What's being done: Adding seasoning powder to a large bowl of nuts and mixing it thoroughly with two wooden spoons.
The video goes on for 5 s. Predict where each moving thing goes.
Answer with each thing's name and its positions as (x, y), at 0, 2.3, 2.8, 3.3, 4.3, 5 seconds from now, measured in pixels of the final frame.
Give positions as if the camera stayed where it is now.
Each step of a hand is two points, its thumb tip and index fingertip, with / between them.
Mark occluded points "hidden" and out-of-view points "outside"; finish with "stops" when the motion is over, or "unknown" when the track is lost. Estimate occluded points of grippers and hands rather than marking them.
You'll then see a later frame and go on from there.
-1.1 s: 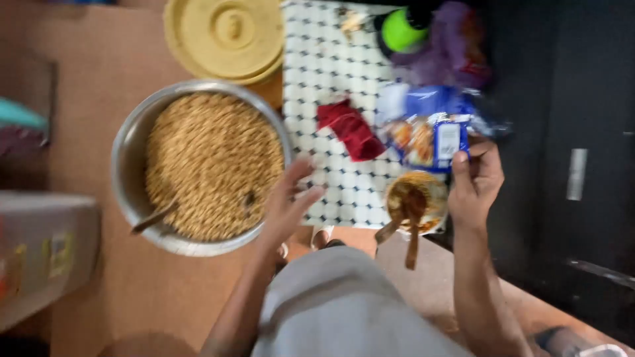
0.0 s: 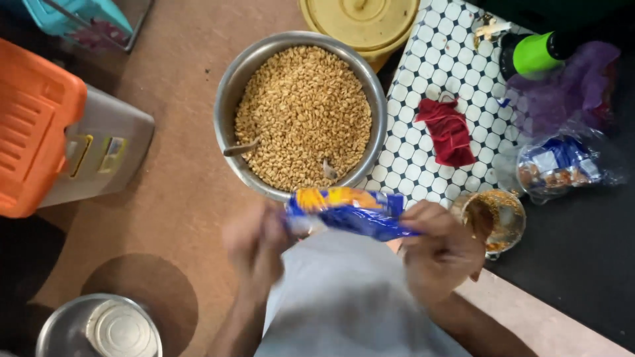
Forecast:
blue seasoning powder packet: (347, 213) hidden hidden (278, 178) (310, 137) (279, 143)

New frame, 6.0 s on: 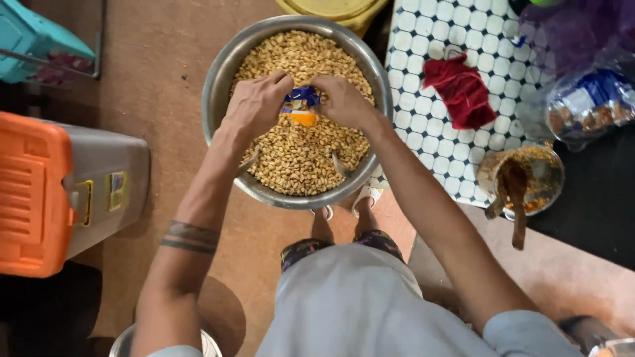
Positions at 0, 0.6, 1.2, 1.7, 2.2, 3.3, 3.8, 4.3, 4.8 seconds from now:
blue seasoning powder packet: (300, 101) (285, 89) (292, 89) (303, 75) (301, 83) (277, 84) (305, 97) (301, 66) (298, 72)
left hand: (282, 101)/(283, 95) (272, 81)/(259, 80) (274, 85)/(259, 79) (293, 73)/(273, 67) (277, 85)/(263, 97) (259, 84)/(248, 91) (294, 105)/(278, 112) (293, 74)/(274, 78) (293, 81)/(275, 86)
right hand: (307, 112)/(303, 87) (312, 80)/(301, 66) (318, 72)/(319, 73) (325, 73)/(330, 67) (328, 83)/(331, 73) (295, 70)/(300, 73) (319, 87)/(323, 90) (321, 43)/(322, 45) (323, 53)/(320, 53)

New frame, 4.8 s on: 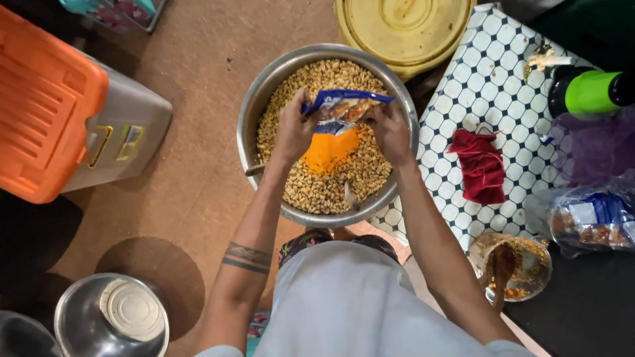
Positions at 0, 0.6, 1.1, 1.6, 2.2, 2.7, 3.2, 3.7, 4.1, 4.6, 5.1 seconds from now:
blue seasoning powder packet: (344, 109) (341, 123) (337, 123) (348, 115) (352, 121) (362, 117) (356, 116) (353, 110) (350, 106) (357, 111) (363, 105)
left hand: (337, 115)/(320, 114) (322, 130)/(305, 126) (310, 125)/(304, 128) (323, 117)/(317, 119) (325, 121)/(317, 119) (327, 113)/(318, 117) (327, 112)/(311, 113) (324, 106)/(314, 107) (312, 111)/(307, 111) (319, 107)/(304, 116) (329, 110)/(309, 116)
right hand: (372, 101)/(369, 100) (372, 117)/(369, 125) (364, 119)/(365, 134) (359, 116)/(359, 130) (361, 136)/(361, 129) (365, 127)/(373, 122) (372, 128)/(400, 100) (361, 131)/(376, 110) (362, 132)/(373, 116) (361, 125)/(365, 135) (375, 125)/(381, 116)

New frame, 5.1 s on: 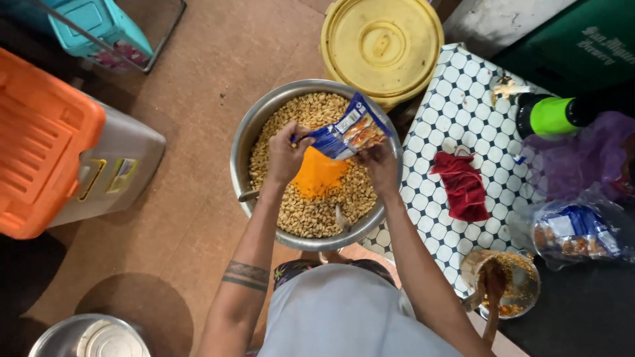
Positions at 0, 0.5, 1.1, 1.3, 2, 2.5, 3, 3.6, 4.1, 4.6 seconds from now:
blue seasoning powder packet: (347, 131) (339, 144) (346, 141) (345, 148) (338, 139) (320, 132) (392, 162) (449, 222) stops
blue seasoning powder packet: (575, 233) (575, 233) (575, 233) (575, 233) (575, 233) (575, 233) (575, 233) (573, 228) (570, 222) (592, 227)
left hand: (317, 137)/(298, 142) (312, 157)/(305, 151) (319, 151)/(315, 147) (317, 151)/(314, 147) (309, 147)/(305, 147) (297, 147)/(295, 142) (368, 181)/(357, 173) (429, 228)/(419, 211) (403, 248)/(406, 240) (504, 242)/(515, 245)
right hand: (360, 149)/(365, 142) (349, 156)/(351, 160) (345, 158)/(345, 153) (350, 153)/(352, 152) (376, 136)/(367, 134) (382, 149)/(373, 143) (459, 261)/(455, 256) (585, 234)/(587, 227) (586, 229)/(598, 225) (619, 234)/(616, 228)

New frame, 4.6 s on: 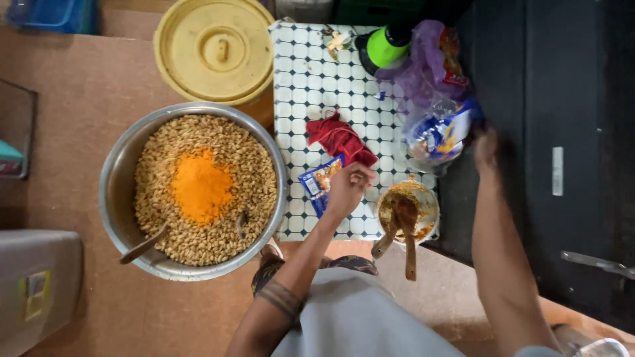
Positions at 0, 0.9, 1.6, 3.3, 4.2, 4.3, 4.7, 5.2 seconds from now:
blue seasoning powder packet: (454, 127) (273, 218) (225, 228) hidden (195, 236) (191, 234) (197, 213) (202, 208)
left hand: (367, 179)/(375, 177) (256, 208)/(245, 201) (191, 234)/(184, 239) outside (159, 219)/(157, 231) (155, 205)/(155, 217) (158, 172)/(160, 181) (133, 156)/(136, 162)
right hand: (470, 122)/(469, 118) (275, 187)/(273, 181) (206, 197)/(199, 207) outside (170, 232)/(182, 241) (162, 227)/(175, 237) (173, 208)/(182, 214) (197, 203)/(199, 204)

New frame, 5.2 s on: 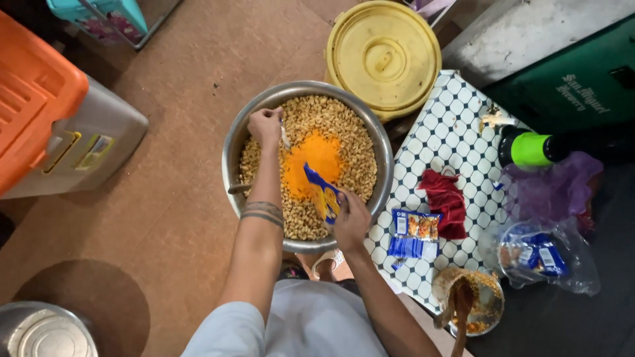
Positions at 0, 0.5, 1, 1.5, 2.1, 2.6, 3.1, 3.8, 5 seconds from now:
blue seasoning powder packet: (325, 195) (322, 186) (306, 187) (303, 181) (310, 184) (311, 182) (308, 189) (302, 200) (513, 277)
left hand: (283, 111)/(280, 117) (297, 153)/(297, 158) (308, 176)/(291, 176) (301, 173)/(286, 172) (311, 172)/(295, 174) (299, 173)/(286, 177) (299, 177)/(286, 180) (290, 189)/(273, 193) (501, 264)/(494, 247)
right hand: (339, 195)/(335, 195) (345, 185)/(335, 193) (311, 187)/(315, 186) (306, 180)/(309, 185) (323, 181)/(322, 187) (334, 183)/(322, 190) (332, 186)/(322, 195) (324, 196)/(320, 195) (530, 318)/(517, 308)

